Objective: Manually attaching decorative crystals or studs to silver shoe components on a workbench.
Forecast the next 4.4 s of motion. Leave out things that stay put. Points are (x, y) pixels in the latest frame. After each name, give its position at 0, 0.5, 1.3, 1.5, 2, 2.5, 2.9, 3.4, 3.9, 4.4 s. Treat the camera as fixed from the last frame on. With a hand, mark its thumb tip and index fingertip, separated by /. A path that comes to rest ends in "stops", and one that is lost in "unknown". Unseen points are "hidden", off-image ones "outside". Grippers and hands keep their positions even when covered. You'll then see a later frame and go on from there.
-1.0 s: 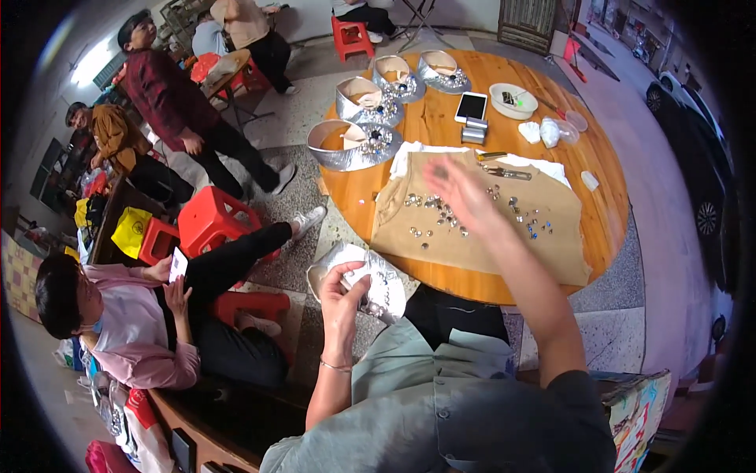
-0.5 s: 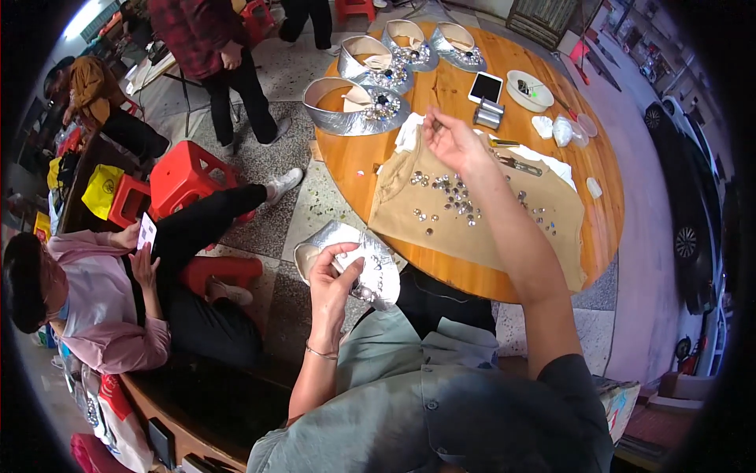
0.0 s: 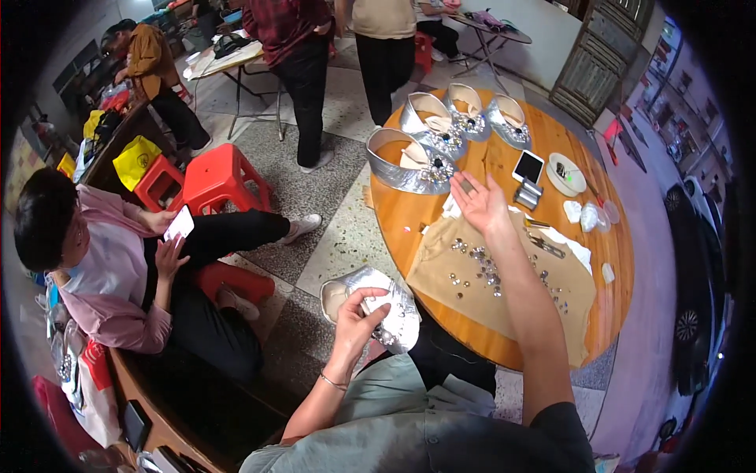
silver shoe upper with crystals: (373, 306) (377, 305) (390, 307) (392, 307) (387, 306) (395, 306) (396, 307) (400, 310) (406, 318) (409, 321)
thin sewing needle: hidden hidden hidden hidden hidden hidden hidden (500, 289) (562, 305) (545, 321)
left hand: (388, 306)/(384, 294) (389, 309)/(386, 294) (393, 307)/(389, 294) (396, 310)/(393, 296) (390, 308)/(387, 293) (397, 307)/(394, 293) (398, 309)/(395, 293) (396, 307)/(396, 292) (401, 309)/(405, 293) (406, 314)/(410, 299)
right hand: (488, 171)/(461, 172) (501, 157)/(471, 154) (544, 244)/(543, 239) (531, 241)/(530, 234) (514, 214)/(508, 204) (502, 211)/(501, 207) (503, 213)/(501, 205) (512, 294)/(510, 288) (567, 316)/(568, 309) (548, 325)/(548, 322)

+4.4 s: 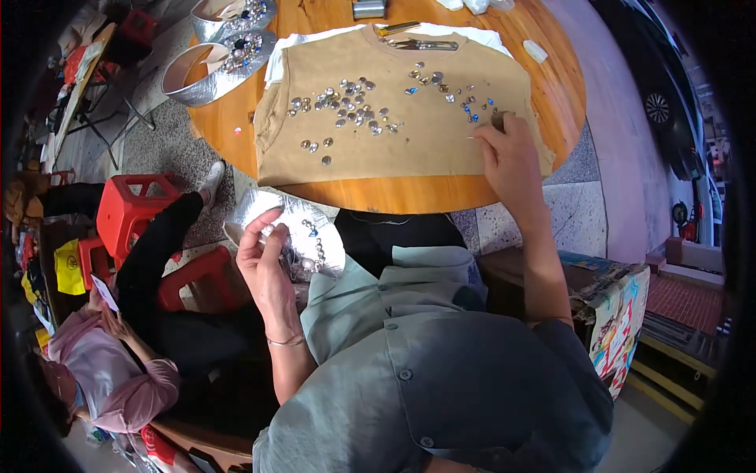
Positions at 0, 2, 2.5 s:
thin sewing needle: (471, 138) (416, 148) (418, 145)
right hand: (479, 142)/(477, 138) (429, 158)/(428, 151) (429, 154)/(428, 147)

